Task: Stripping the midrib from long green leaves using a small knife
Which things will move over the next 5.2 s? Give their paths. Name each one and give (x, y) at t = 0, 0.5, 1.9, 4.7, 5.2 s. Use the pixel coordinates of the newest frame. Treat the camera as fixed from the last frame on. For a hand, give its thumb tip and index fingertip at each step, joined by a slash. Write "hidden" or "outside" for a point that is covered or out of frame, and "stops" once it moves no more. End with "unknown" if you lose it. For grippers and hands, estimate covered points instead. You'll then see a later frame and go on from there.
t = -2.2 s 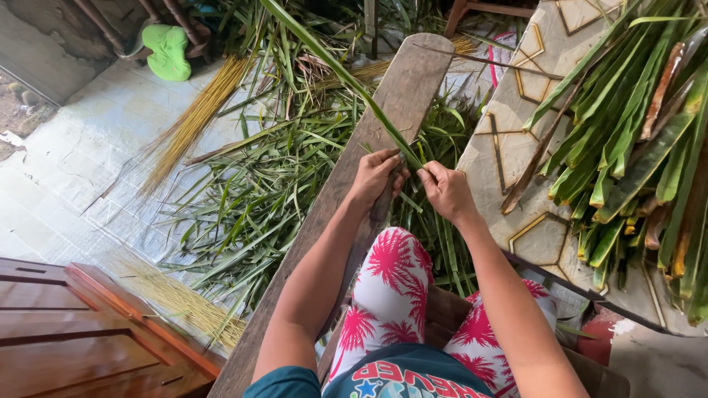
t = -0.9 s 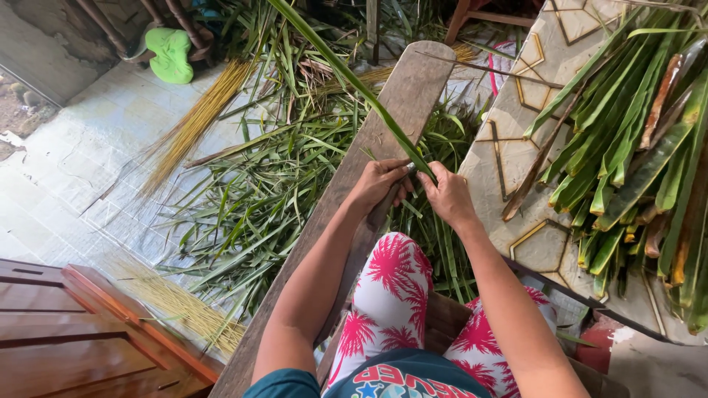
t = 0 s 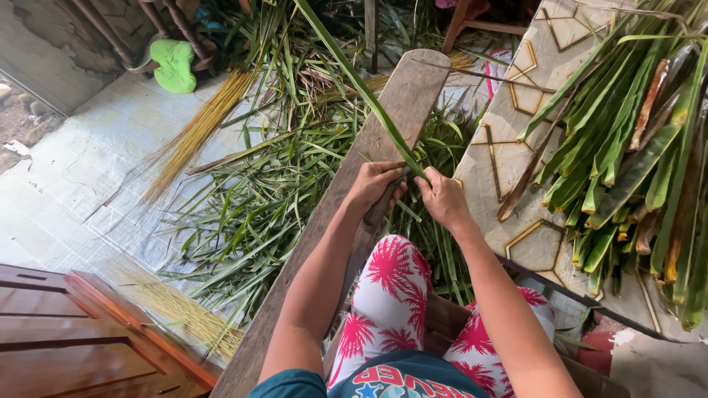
small wooden-handled knife: (388, 193) (388, 191) (382, 184) (318, 170) (288, 168)
long green leaf with thin midrib: (354, 77) (358, 78) (381, 129) (466, 250) (506, 259)
left hand: (401, 171)/(406, 163) (399, 168)/(402, 162) (391, 161)/(394, 157) (313, 145)/(314, 139) (278, 155)/(276, 148)
right hand: (416, 178)/(423, 184) (416, 186)/(423, 193) (456, 256)/(454, 265) unknown

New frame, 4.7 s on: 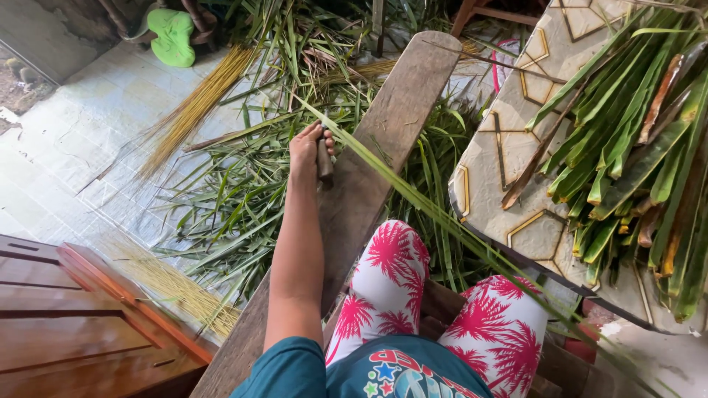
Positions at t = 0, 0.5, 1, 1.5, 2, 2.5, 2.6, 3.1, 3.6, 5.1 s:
small wooden-handled knife: (323, 153) (292, 149) (316, 152) (361, 150) (405, 176) (359, 147) (363, 150) (375, 158) (401, 179) (394, 166)
long green leaf with thin midrib: (470, 241) (511, 252) (563, 266) (490, 158) (448, 173) (411, 93) (409, 101) (428, 135) (430, 170) (459, 241)
left hand: (319, 126)/(320, 120) (282, 135)/(280, 128) (312, 129)/(313, 125) (375, 130)/(385, 131) (431, 163)/(428, 166) (367, 121)/(368, 127) (372, 123)/(374, 127) (393, 136)/(392, 138) (426, 170)/(421, 169) (414, 149)/(418, 142)

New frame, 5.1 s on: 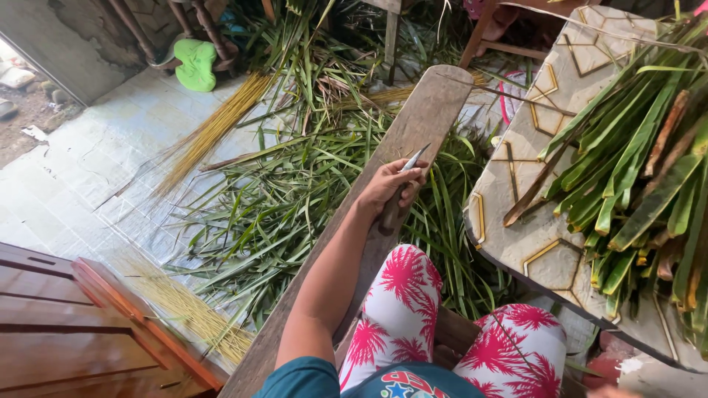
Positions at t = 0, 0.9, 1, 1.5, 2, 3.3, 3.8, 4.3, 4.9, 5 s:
small wooden-handled knife: (402, 186) (406, 182) (408, 181) (411, 180) (421, 184) (426, 189) (428, 189) (427, 188) (410, 175) (405, 172)
long green leaf with thin midrib: (465, 260) (463, 241) (466, 239) (480, 244) (486, 251) (490, 252) (495, 257) (496, 248) (479, 220) (476, 217)
left hand: (421, 170)/(425, 164) (427, 167)/(432, 160) (428, 167)/(434, 159) (424, 155)/(434, 150) (431, 160)/(439, 159) (440, 170)/(449, 158) (443, 172)/(452, 160) (440, 171)/(447, 162) (421, 160)/(427, 151) (415, 156)/(421, 147)

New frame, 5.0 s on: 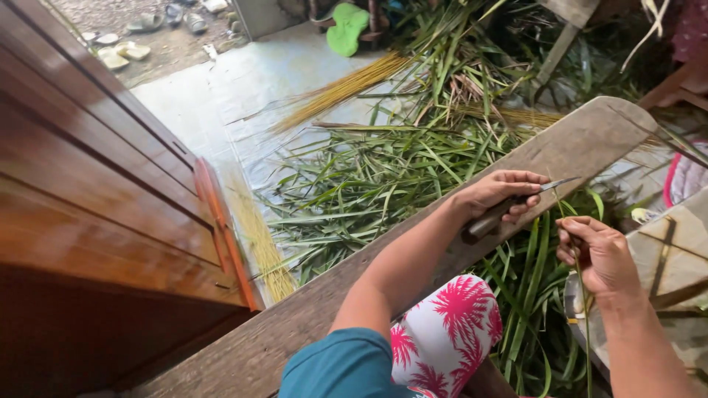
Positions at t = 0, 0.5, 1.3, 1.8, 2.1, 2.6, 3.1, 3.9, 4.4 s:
small wooden-handled knife: (517, 202) (475, 177) (458, 171) (519, 217) (541, 230) (549, 239) (555, 247) (542, 237) (539, 232)
long green leaf with thin midrib: (582, 287) (582, 286) (592, 267) (591, 245) (589, 238) (589, 239) (594, 306) (577, 329) (573, 323)
left hand: (538, 190)/(550, 184) (494, 158)/(507, 149) (469, 141)/(479, 132) (539, 199)/(558, 193) (559, 221)/(581, 212) (567, 231)/(589, 220) (573, 234)/(588, 225) (560, 223)/(571, 216) (556, 218)/(561, 214)
right hand: (564, 223)/(558, 222) (557, 236)/(553, 238) (581, 228)/(576, 226) (583, 221)/(589, 220) (586, 220)/(588, 223) (592, 227)/(594, 227) (592, 234)/(597, 230) (577, 229)/(581, 229) (570, 231)/(572, 229)

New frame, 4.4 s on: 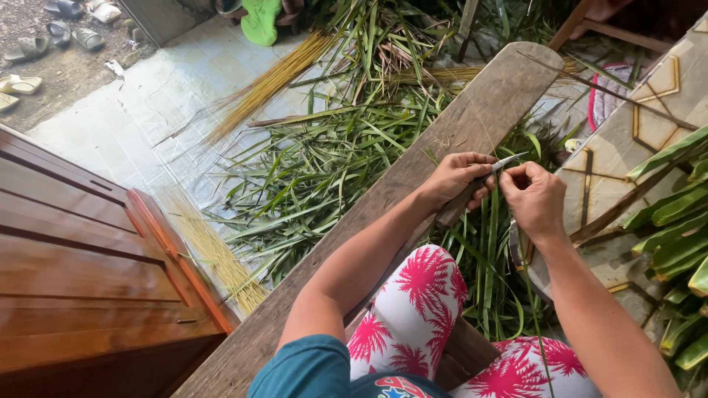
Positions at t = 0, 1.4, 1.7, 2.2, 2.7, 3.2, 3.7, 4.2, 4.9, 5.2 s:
small wooden-handled knife: (478, 184) (468, 179) (445, 165) (462, 176) (425, 147) (460, 180) (447, 168) (415, 145) (473, 183) (469, 180)
long green leaf with thin midrib: (524, 260) (532, 256) (532, 256) (530, 247) (516, 240) (516, 231) (518, 232) (517, 229) (522, 248) (522, 248)
left hand: (490, 166)/(494, 160) (484, 163)/(500, 154) (461, 141)/(474, 130) (476, 159)/(494, 145) (438, 124)/(450, 107) (478, 163)/(493, 154) (463, 146)/(475, 138) (423, 119)/(432, 104) (487, 167)/(496, 158) (485, 164)/(493, 158)
right hand: (505, 175)/(505, 173) (504, 168)/(507, 168) (500, 169)/(501, 170) (507, 166)/(506, 166) (491, 176)/(487, 177) (500, 168)/(496, 170) (495, 174)/(491, 176) (496, 174)/(493, 176) (504, 172)/(507, 170) (500, 172)/(503, 172)

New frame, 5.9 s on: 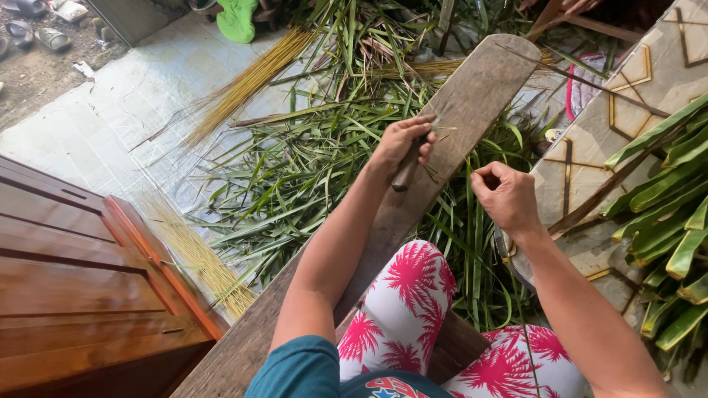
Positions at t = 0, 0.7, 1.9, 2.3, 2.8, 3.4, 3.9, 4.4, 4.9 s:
small wooden-handled knife: (415, 151) (453, 175) (447, 171) (415, 151) (417, 152) (454, 174) (426, 162) (445, 171) (438, 164)
long green leaf with thin midrib: (509, 254) (509, 246) (511, 244) (508, 246) (509, 229) (511, 233) (508, 231) (493, 188) (490, 184)
left hand: (427, 126)/(433, 116) (470, 161)/(479, 153) (465, 156)/(477, 146) (428, 124)/(434, 111) (425, 126)/(428, 114) (469, 152)/(481, 144) (435, 128)/(444, 115) (461, 147)/(472, 136) (455, 142)/(465, 135)
right hand: (474, 175)/(474, 174) (485, 168)/(487, 164) (483, 163)/(485, 161) (472, 174)/(473, 173) (486, 160)/(485, 161) (486, 163)/(486, 164) (481, 171)/(478, 169) stops

